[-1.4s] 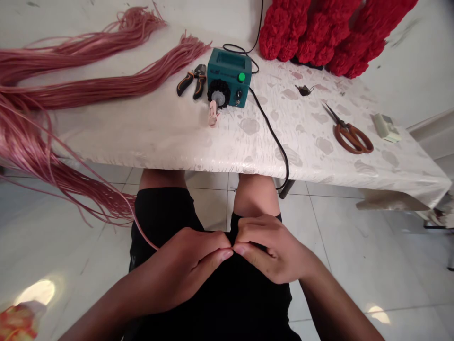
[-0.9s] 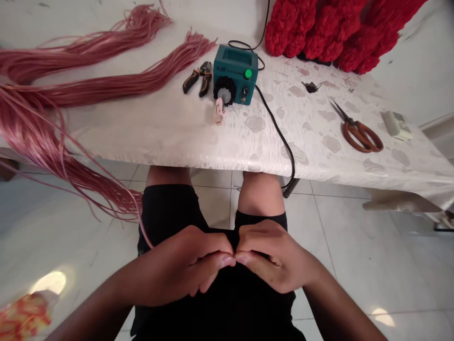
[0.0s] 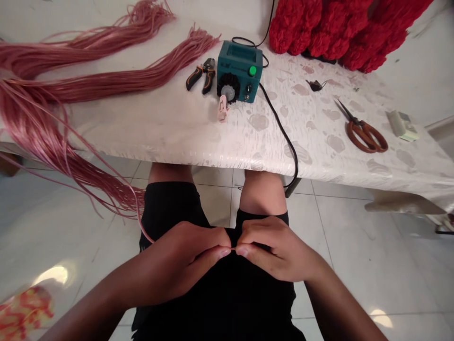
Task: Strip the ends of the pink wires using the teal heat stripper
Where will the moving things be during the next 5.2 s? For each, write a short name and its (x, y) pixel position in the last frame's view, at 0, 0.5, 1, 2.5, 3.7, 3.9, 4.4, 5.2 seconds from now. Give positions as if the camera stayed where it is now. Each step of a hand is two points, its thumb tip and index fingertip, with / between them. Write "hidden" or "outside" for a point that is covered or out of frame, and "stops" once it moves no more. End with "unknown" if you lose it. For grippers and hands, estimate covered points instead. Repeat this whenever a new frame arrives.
single pink wire: (144, 232) (144, 227) (144, 229) (149, 219) (150, 218) (151, 218) (158, 217) (146, 205)
right hand: (240, 253)/(243, 262) (241, 249)/(237, 254) (244, 246)/(243, 258) (255, 242)/(263, 252) (250, 242)/(257, 257) (249, 241)/(254, 257) (255, 242)/(270, 256) (245, 252)/(254, 266)

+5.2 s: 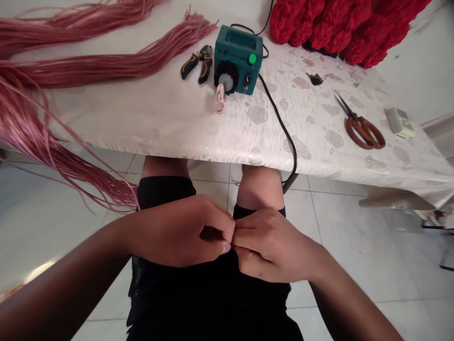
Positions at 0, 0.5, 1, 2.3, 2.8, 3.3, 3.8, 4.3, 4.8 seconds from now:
single pink wire: (136, 200) (136, 204) (147, 214) (121, 218) (106, 192) (123, 136) (137, 89) stops
left hand: (220, 243)/(210, 259) (224, 244)/(211, 259) (231, 241)/(223, 260) (224, 237)/(207, 258) unknown
right hand: (242, 248)/(251, 262) (245, 251)/(259, 258) (249, 239)/(259, 252) (246, 241)/(260, 249) (238, 222)/(250, 220) (253, 113)/(245, 115) (240, 58)/(238, 56) (239, 63)/(238, 58) (240, 59)/(239, 59)

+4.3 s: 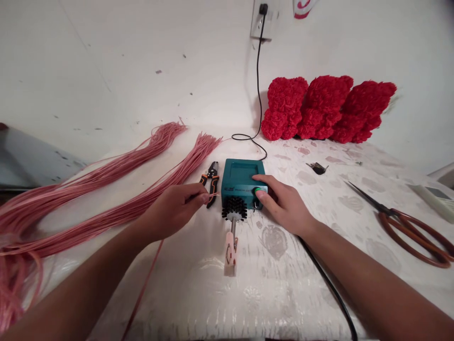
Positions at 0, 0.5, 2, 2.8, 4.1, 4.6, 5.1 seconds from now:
single pink wire: (152, 267) (153, 265) (164, 267) (166, 267) (167, 266) (161, 273) hidden
left hand: (210, 196)/(203, 209) (217, 207)/(203, 218) (222, 203)/(215, 216) (223, 202)/(216, 216) (223, 203)/(216, 218) (221, 203)/(212, 218) unknown
right hand: (258, 193)/(254, 181) (258, 190)/(255, 183) (258, 190)/(255, 182) (259, 190)/(255, 182) (259, 189)/(255, 182) (259, 191)/(253, 181) (309, 291)/(286, 278)

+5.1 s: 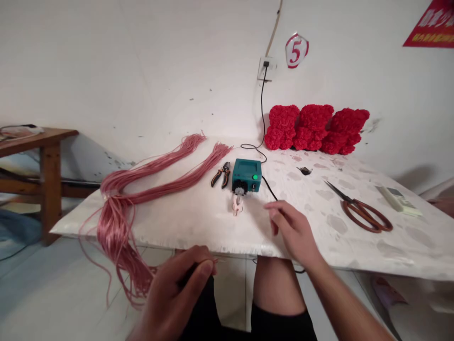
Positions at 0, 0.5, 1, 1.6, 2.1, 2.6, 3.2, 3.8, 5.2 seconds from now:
single pink wire: (145, 266) (178, 312) (186, 316) (186, 315) (184, 314) (185, 314) (191, 314) stops
left hand: (209, 260)/(211, 279) outside (240, 337)/outside (241, 333)/outside (238, 320)/outside (241, 326)/outside (246, 340)/outside (244, 337)/(259, 320) outside
right hand: (270, 210)/(262, 211) outside/(256, 320) outside/(254, 330) (261, 336)/(250, 330) (275, 329)/(264, 324) (261, 334)/(253, 340) outside outside outside

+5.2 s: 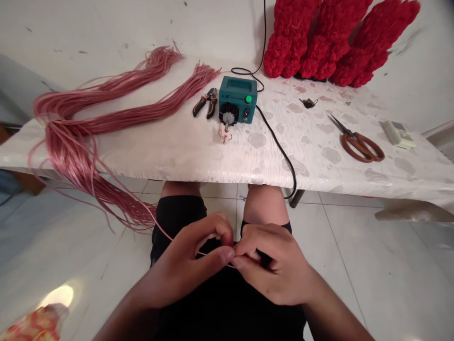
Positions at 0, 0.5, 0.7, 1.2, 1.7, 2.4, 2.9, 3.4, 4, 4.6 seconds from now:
single pink wire: (162, 230) (157, 235) (156, 235) (146, 237) (127, 235) (147, 208) (153, 194) (148, 210) (157, 191) (157, 188)
left hand: (235, 248)/(230, 256) (235, 273)/(224, 282) (232, 269)/(228, 284) (223, 250)/(220, 271) (211, 205)/(213, 221) (225, 167)/(228, 179) (218, 165)/(224, 175) (216, 184)/(216, 198) (215, 157)/(219, 161) (215, 151)/(219, 155)
right hand: (235, 260)/(238, 267) (239, 263)/(241, 279) (241, 260)/(242, 276) (238, 251)/(239, 261) (237, 167)/(225, 159) (228, 130)/(218, 135) (223, 130)/(211, 122) (227, 131)/(212, 121) (226, 132)/(213, 125) (225, 132)/(214, 127)

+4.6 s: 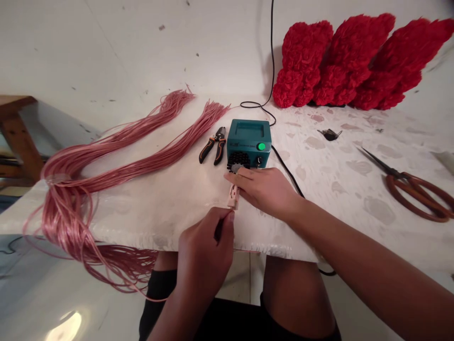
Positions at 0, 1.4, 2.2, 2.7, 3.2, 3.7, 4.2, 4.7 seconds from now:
single pink wire: (149, 298) (148, 306) (135, 337) outside outside outside outside outside
left hand: (229, 217)/(233, 220) (231, 213)/(232, 222) (228, 233)/(230, 245) (232, 304)/(239, 321) outside outside outside/(234, 312) unknown
right hand: (240, 184)/(227, 179) (268, 146)/(263, 135) (258, 142)/(256, 138) (263, 246)/(237, 230) outside outside outside outside

